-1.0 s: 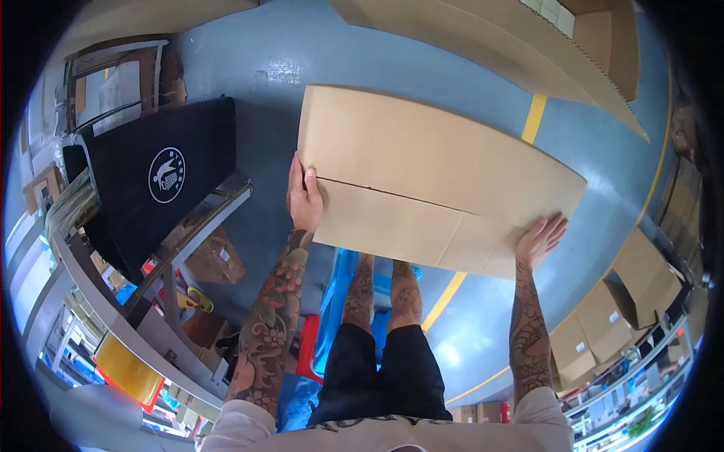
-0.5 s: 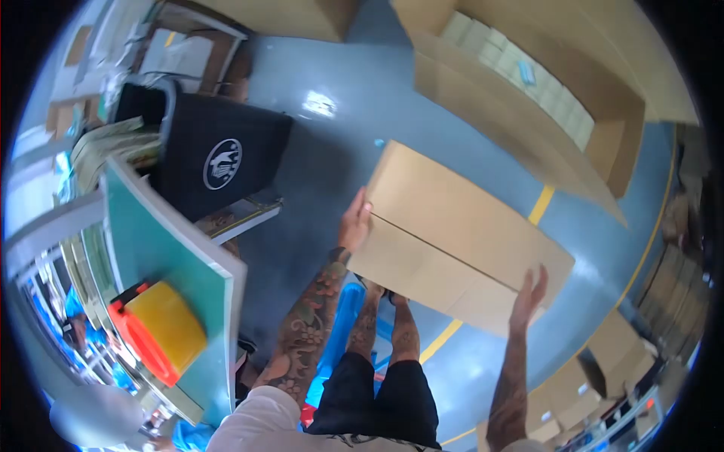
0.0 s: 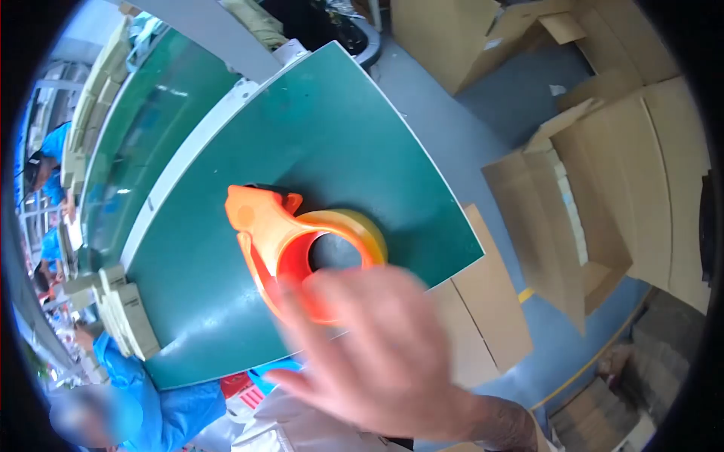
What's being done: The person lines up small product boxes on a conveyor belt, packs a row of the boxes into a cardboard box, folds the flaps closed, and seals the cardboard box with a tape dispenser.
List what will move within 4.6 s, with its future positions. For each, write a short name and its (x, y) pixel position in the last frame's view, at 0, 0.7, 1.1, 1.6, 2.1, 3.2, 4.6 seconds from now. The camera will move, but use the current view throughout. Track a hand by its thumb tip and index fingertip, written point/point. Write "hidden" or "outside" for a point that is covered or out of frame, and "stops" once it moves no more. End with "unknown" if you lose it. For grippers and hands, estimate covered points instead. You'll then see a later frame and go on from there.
orange tape dispenser: (303, 251) (527, 285) (452, 280) (450, 281) (447, 280) (444, 266) (469, 314)
left hand: (427, 237)/(424, 219) (431, 238)/(429, 223) (433, 237)/(429, 225) (445, 257)/(447, 263) (443, 254)/(442, 260) (417, 216)/(412, 223) (438, 265)/(445, 251)
right hand: (304, 348)/(297, 275) (527, 301)/(543, 276) (452, 294)/(461, 269) (449, 300)/(468, 270) (445, 300)/(466, 270) (444, 274)/(459, 255) (466, 318)/(477, 301)

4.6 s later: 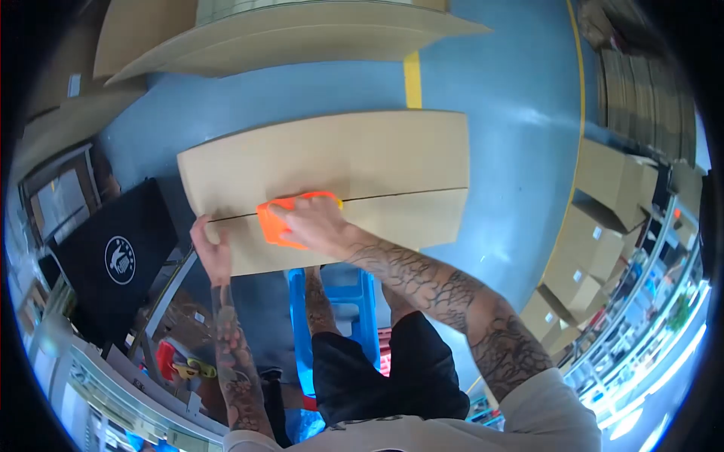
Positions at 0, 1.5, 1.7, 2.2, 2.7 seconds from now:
orange tape dispenser: (296, 219) (497, 182) (471, 180) (457, 158) (487, 171)
left hand: (224, 228)/(209, 216) (437, 206)/(447, 165) (446, 188)/(444, 161) (444, 186)/(442, 164) (476, 153)/(464, 150)
right hand: (286, 237)/(275, 205) (496, 192)/(491, 170) (469, 190)/(463, 170) (451, 166)/(463, 150) (489, 186)/(497, 167)

